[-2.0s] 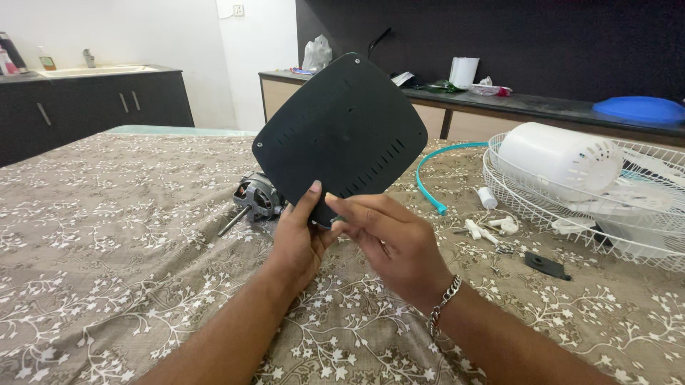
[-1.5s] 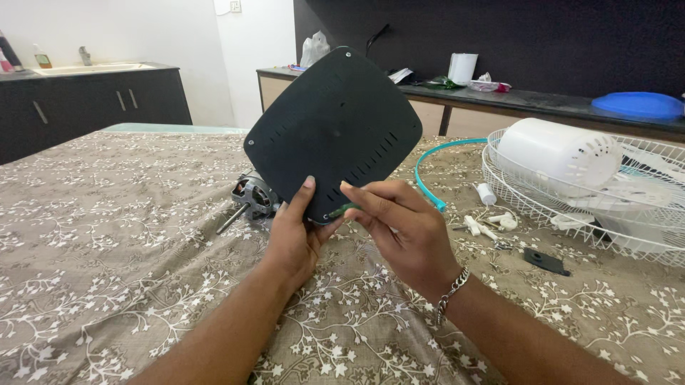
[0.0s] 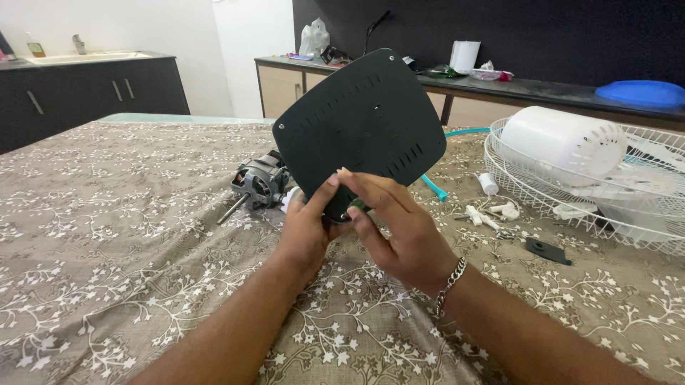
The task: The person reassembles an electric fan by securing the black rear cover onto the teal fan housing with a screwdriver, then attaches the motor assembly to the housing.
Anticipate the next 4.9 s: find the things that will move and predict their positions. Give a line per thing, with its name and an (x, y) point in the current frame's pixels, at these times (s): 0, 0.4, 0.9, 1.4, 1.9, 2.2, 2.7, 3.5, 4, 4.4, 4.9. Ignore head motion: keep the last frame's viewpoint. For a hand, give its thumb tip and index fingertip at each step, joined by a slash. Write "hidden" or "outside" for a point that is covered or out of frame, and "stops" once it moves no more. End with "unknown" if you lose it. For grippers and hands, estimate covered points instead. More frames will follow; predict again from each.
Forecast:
teal fan housing with black cover: (360, 130) (355, 130) (354, 133) (361, 135) (365, 139) (359, 138) (359, 140) (364, 163) (353, 181) (360, 181) (367, 164)
green-handled screwdriver: (358, 205) (357, 208) (355, 212) (354, 215) (359, 210) (357, 211) (350, 219) (477, 147) (517, 235) (502, 245) (436, 200)
left hand: (326, 179)/(335, 180) (327, 175)/(334, 179) (324, 179)/(332, 181) (327, 178)/(334, 184) (334, 180)/(341, 185) (329, 179)/(336, 186) (329, 182)/(335, 188) (320, 189)/(323, 194) (312, 210)/(306, 208) (331, 211)/(316, 211) (317, 166)/(316, 183)
right hand: (356, 215)/(348, 176) (342, 220)/(342, 189) (347, 213)/(342, 195) (354, 228)/(350, 198) (358, 220)/(355, 187) (359, 218)/(357, 192) (354, 225)/(360, 208) (464, 147)/(452, 151) (494, 260)/(512, 263) (488, 255)/(515, 275) (437, 209)/(419, 218)

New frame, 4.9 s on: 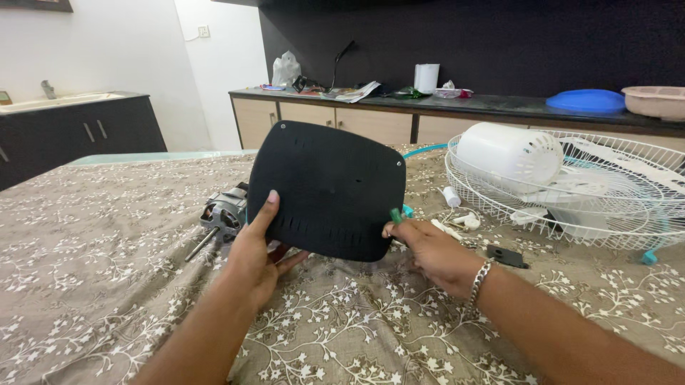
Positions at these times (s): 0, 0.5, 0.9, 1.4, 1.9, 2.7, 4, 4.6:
teal fan housing with black cover: (326, 190) (329, 194) (302, 184) stops
green-handled screwdriver: (397, 218) (418, 208) (434, 206) (416, 218) (414, 222) (413, 225) (413, 224) (403, 227)
left hand: (275, 197)/(281, 213) (352, 225)/(353, 226) (333, 208)/(340, 209) (346, 215)/(346, 216) stops
right hand: (398, 227)/(384, 237) (411, 215)/(401, 217) (422, 212)/(413, 218) (401, 217)/(399, 225) (388, 228)/(382, 225) (384, 227)/(389, 234) (388, 234)/(386, 213) (383, 232)/(376, 216)

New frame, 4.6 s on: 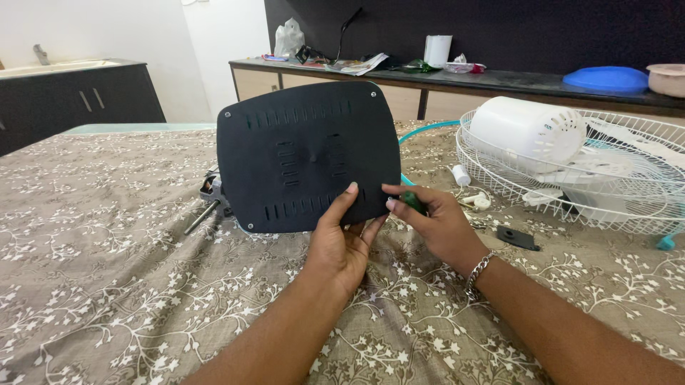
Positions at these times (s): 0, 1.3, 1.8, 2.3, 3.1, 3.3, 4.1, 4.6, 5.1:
green-handled screwdriver: (412, 202) (422, 203) (445, 188) (440, 175) (434, 196) (436, 195) (424, 191) (417, 193) (409, 195)
left hand: (353, 188)/(356, 192) (350, 190)/(354, 191) (364, 197)/(360, 193) (363, 194)/(355, 188) (379, 198)/(372, 198) (379, 197)/(372, 196) (380, 197)/(374, 196) (372, 196)/(374, 197) (373, 192)/(369, 194)
right hand: (390, 207)/(383, 191) (392, 206)/(398, 201) (422, 177)/(413, 177) (421, 178)/(415, 170) (411, 198)/(414, 195) (411, 198)/(414, 196) (401, 204)/(437, 157) (393, 224)/(376, 197) (406, 208)/(404, 182)

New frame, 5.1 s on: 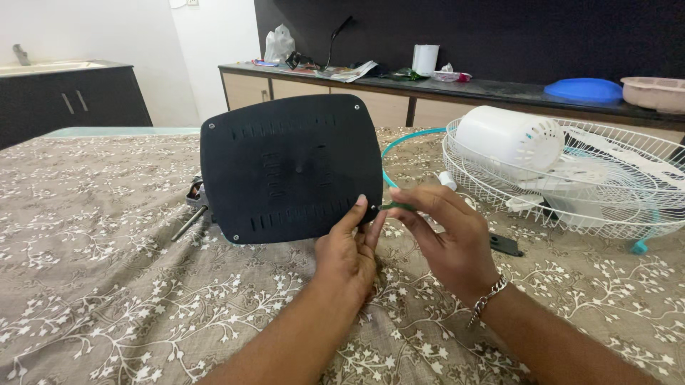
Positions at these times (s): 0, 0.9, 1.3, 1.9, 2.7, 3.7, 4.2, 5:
green-handled screwdriver: (398, 205) (398, 207) (396, 205) (406, 194) (395, 205) (403, 203) (400, 210) (392, 212)
right hand: (395, 218)/(393, 192) (391, 217)/(388, 176) (392, 215)/(389, 178) (409, 204)/(418, 153) (389, 218)/(386, 181) (398, 212)/(403, 188) (390, 220)/(398, 198) (396, 221)/(390, 194)

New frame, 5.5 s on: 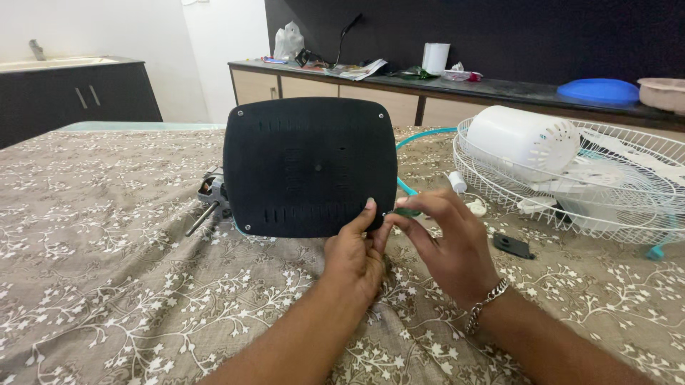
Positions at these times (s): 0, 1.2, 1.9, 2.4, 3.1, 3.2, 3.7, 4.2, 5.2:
teal fan housing with black cover: (311, 167) (310, 165) (308, 173) (322, 181) (326, 189) stops
green-handled screwdriver: (406, 212) (408, 218) (435, 193) (469, 264) (455, 255) stops
metal fan motor assembly: (212, 189) (212, 189) (212, 189) (212, 189) (212, 189) (212, 189) (212, 189) (223, 182) (222, 177)
small silver screw: (384, 214) (383, 213) (386, 210) (395, 216) (391, 224) (391, 224) (391, 224) (391, 224) (398, 227)
left hand: (371, 204)/(371, 208) (370, 201)/(372, 209) (372, 206)/(368, 210) (370, 205)/(395, 232) (271, 109)/(259, 110) (261, 109)/(241, 105) (222, 133)/(241, 146) (229, 203)/(205, 204) (213, 175)/(192, 149)
right hand: (392, 223)/(406, 202) (406, 228)/(403, 207) (426, 194)/(439, 171) (440, 241)/(444, 223) outside outside outside outside (378, 192)/(394, 163)

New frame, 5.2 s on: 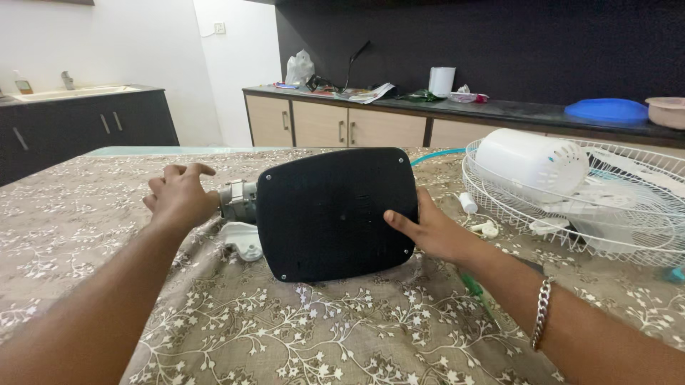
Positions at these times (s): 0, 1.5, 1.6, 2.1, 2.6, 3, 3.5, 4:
teal fan housing with black cover: (337, 214) (73, 296) (48, 299) (41, 294) (51, 289) stops
metal fan motor assembly: (238, 201) (244, 202) (244, 202) (244, 202) (244, 202) (244, 202) (263, 198) (261, 208)
left hand: (229, 198)/(209, 173) outside/(36, 208) outside/(7, 208) outside outside/(19, 53) (288, 168)/(224, 165) (281, 197)/(220, 175) (289, 205)/(237, 171)
right hand: (387, 215)/(403, 186) (358, 273)/(359, 272) (360, 274)/(361, 273) (359, 284)/(362, 283) (358, 292)/(360, 291) (356, 300)/(361, 301) (352, 307)/(360, 309) (350, 313)/(358, 312)

